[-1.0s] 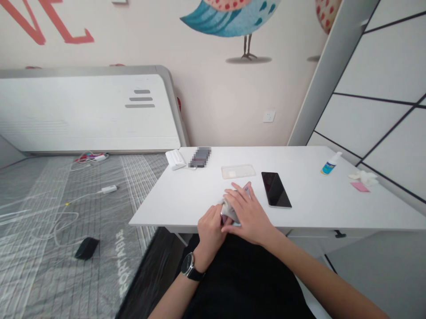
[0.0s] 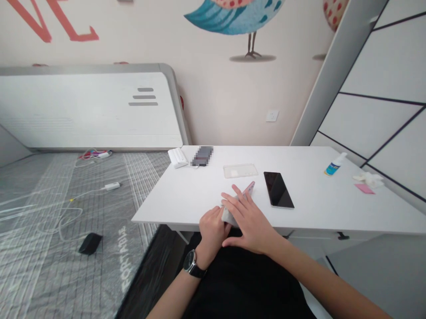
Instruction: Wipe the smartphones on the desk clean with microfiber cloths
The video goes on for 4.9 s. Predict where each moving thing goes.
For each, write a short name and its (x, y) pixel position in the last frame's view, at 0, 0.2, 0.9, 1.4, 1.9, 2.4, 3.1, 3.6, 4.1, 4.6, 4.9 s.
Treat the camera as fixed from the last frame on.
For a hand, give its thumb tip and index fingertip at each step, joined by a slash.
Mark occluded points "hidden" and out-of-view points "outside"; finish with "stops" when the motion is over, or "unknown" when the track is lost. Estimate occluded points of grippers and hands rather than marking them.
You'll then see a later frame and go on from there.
light gray microfiber cloth: (228, 214) (246, 193) (244, 191) (228, 214) (244, 188) (226, 215) (229, 212) (241, 190) (234, 204) (236, 198) (227, 210)
right hand: (227, 228)/(228, 195) (232, 208)/(236, 183) (228, 214)/(232, 184) (225, 223)/(226, 190) (229, 210)/(234, 182) (226, 229)/(226, 191) (227, 222)/(227, 191) (231, 211)/(233, 182) (229, 216)/(230, 185) (225, 211)/(231, 183) (224, 221)/(226, 187)

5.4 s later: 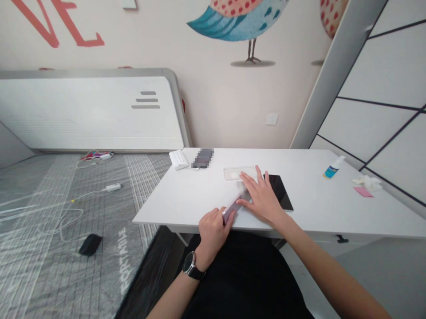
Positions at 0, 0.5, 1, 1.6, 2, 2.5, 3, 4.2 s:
light gray microfiber cloth: (244, 190) (227, 213) (237, 195) (226, 213) (227, 212) (240, 194) (228, 209) (233, 202)
right hand: (229, 209)/(232, 180) (226, 227)/(225, 189) (229, 209)/(232, 182) (223, 224)/(223, 191) (223, 226)/(222, 192) (228, 216)/(230, 187) (225, 221)/(225, 191) (227, 216)/(229, 187)

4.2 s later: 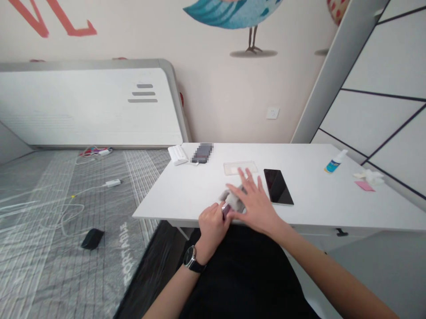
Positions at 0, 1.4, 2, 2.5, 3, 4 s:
light purple smartphone: (235, 198) (234, 198) (236, 198) (235, 199) (231, 200) (242, 188)
light gray microfiber cloth: (233, 198) (232, 198) (224, 212) (240, 189) (237, 189) (244, 178)
left hand: (231, 209)/(226, 214) (230, 209)/(226, 216) (230, 210)/(226, 217) (230, 208)/(226, 214) (230, 203)/(227, 207) (241, 197)/(243, 193)
right hand: (227, 213)/(229, 184) (225, 214)/(227, 184) (221, 225)/(223, 188) (228, 206)/(233, 178) (229, 199)/(233, 181) (250, 178)/(242, 177)

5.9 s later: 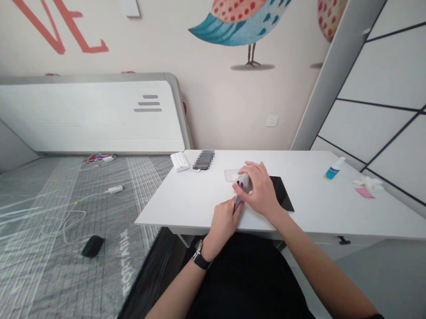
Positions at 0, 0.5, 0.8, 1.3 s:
light gray microfiber cloth: (244, 182) (238, 188) (239, 189) (248, 179)

